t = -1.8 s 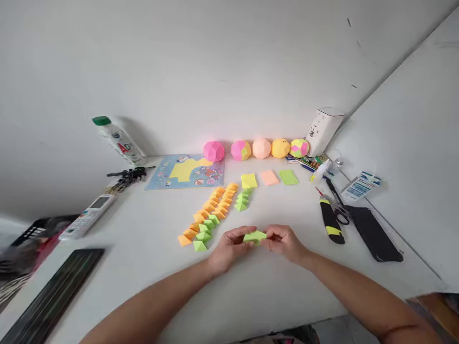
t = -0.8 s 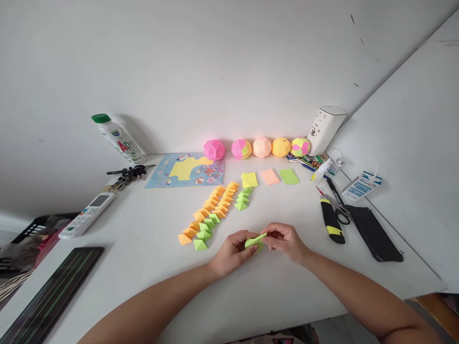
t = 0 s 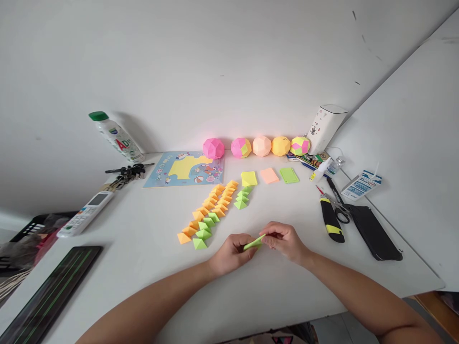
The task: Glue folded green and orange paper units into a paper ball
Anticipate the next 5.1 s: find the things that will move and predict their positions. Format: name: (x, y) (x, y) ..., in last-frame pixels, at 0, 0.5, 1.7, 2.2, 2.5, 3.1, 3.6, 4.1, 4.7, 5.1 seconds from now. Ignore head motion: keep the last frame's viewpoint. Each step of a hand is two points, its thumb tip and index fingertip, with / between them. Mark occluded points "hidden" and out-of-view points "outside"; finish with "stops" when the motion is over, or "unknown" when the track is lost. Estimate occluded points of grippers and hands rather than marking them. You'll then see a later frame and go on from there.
left hand: (260, 250)/(257, 256) (260, 251)/(254, 256) (259, 247)/(260, 240) (257, 241)/(256, 243) (257, 241)/(255, 244) (257, 241)/(254, 247) (256, 242)/(253, 248) (254, 238)/(250, 244) stops
right hand: (262, 239)/(260, 238) (263, 239)/(263, 241) (261, 245)/(254, 236) (261, 243)/(256, 241) (262, 242)/(258, 244) (261, 242)/(259, 248) (260, 244)/(259, 250) (261, 239)/(262, 244) (263, 243)/(263, 247) (270, 239)/(271, 242)

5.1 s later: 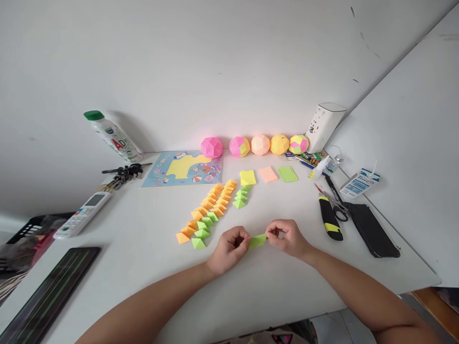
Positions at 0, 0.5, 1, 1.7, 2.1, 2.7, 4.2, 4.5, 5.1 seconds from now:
left hand: (252, 238)/(247, 245) (251, 234)/(247, 241) (244, 228)/(245, 234) (252, 238)/(250, 237) (254, 242)/(259, 234) (252, 242)/(257, 231) (255, 244)/(263, 241) (255, 243)/(261, 244) (257, 244)/(259, 242)
right hand: (268, 237)/(270, 241) (263, 234)/(265, 238) (269, 228)/(271, 234) (261, 241)/(267, 244) (261, 242)/(269, 244) (260, 241)/(266, 245) (261, 239)/(263, 241) (262, 235)/(262, 241) (260, 238)/(259, 241)

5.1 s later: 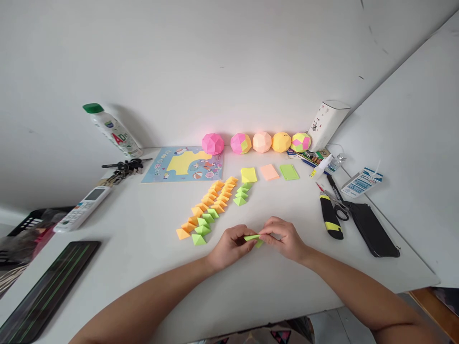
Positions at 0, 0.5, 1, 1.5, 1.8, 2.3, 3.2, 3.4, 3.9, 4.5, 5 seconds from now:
left hand: (257, 241)/(259, 240) (256, 238)/(257, 237) (255, 236)/(255, 241) (256, 238)/(255, 241) (256, 237)/(254, 241) (254, 234)/(251, 239) (255, 234)/(251, 238) (254, 234)/(250, 238) (256, 240)/(251, 242) (249, 230)/(247, 231) (256, 241)/(253, 243)

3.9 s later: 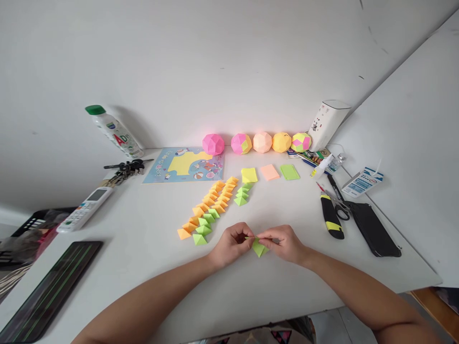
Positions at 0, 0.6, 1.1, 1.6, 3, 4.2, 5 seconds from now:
green folded paper unit: (258, 246) (260, 240) (258, 247) (255, 238) (259, 239) (255, 235) (255, 241)
left hand: (257, 239)/(252, 241) (249, 229)/(248, 231) (256, 240)/(254, 243) (252, 230)/(246, 234) (253, 229)/(248, 235) (251, 229)/(252, 221) (254, 237)/(259, 232)
right hand: (260, 241)/(256, 242) (263, 235)/(259, 234) (260, 242)/(260, 247) (266, 233)/(264, 233) (264, 229)/(263, 230) (263, 232)/(258, 229) (262, 236)/(257, 234)

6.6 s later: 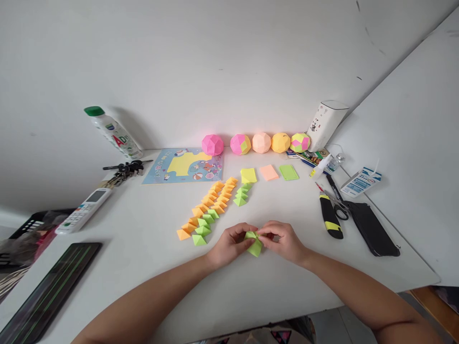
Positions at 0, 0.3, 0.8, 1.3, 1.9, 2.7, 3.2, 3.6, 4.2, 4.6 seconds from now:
left hand: (256, 241)/(258, 233) (256, 241)/(258, 234) (255, 240)/(257, 233) (255, 237)/(254, 230) (254, 237)/(255, 231) (256, 238)/(262, 240) (256, 238)/(264, 238) (256, 237)/(262, 240) (256, 237)/(261, 244) (255, 238)/(257, 250)
right hand: (260, 237)/(256, 237) (260, 238)/(256, 237) (259, 238)/(255, 238) (259, 243)/(251, 234) (261, 237)/(256, 239) (260, 237)/(255, 234) (258, 237)/(258, 238) (258, 237)/(260, 241) (259, 239)/(260, 244) (258, 242)/(262, 246)

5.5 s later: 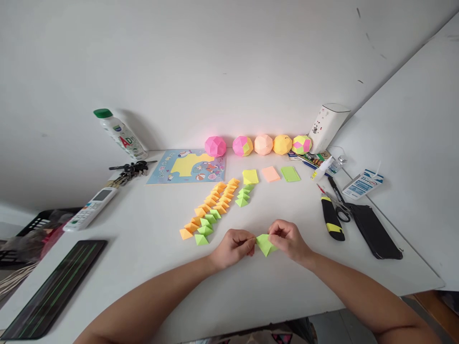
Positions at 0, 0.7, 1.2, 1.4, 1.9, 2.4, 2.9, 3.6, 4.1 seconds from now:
green folded paper unit: (265, 244) (261, 244) (263, 241) (262, 241) (259, 238) stops
left hand: (257, 240)/(252, 256) (256, 242)/(257, 245) (254, 240)/(258, 229) (255, 240)/(256, 244) (256, 233)/(256, 229) (257, 236)/(256, 231) (258, 239)/(258, 228) (258, 240)/(260, 232) (259, 243)/(260, 232)
right hand: (271, 236)/(276, 239) (267, 246)/(272, 251) (267, 241)/(272, 244) (263, 242)/(267, 243) (263, 236)/(256, 225) (263, 234)/(259, 226) (263, 237)/(259, 235) stops

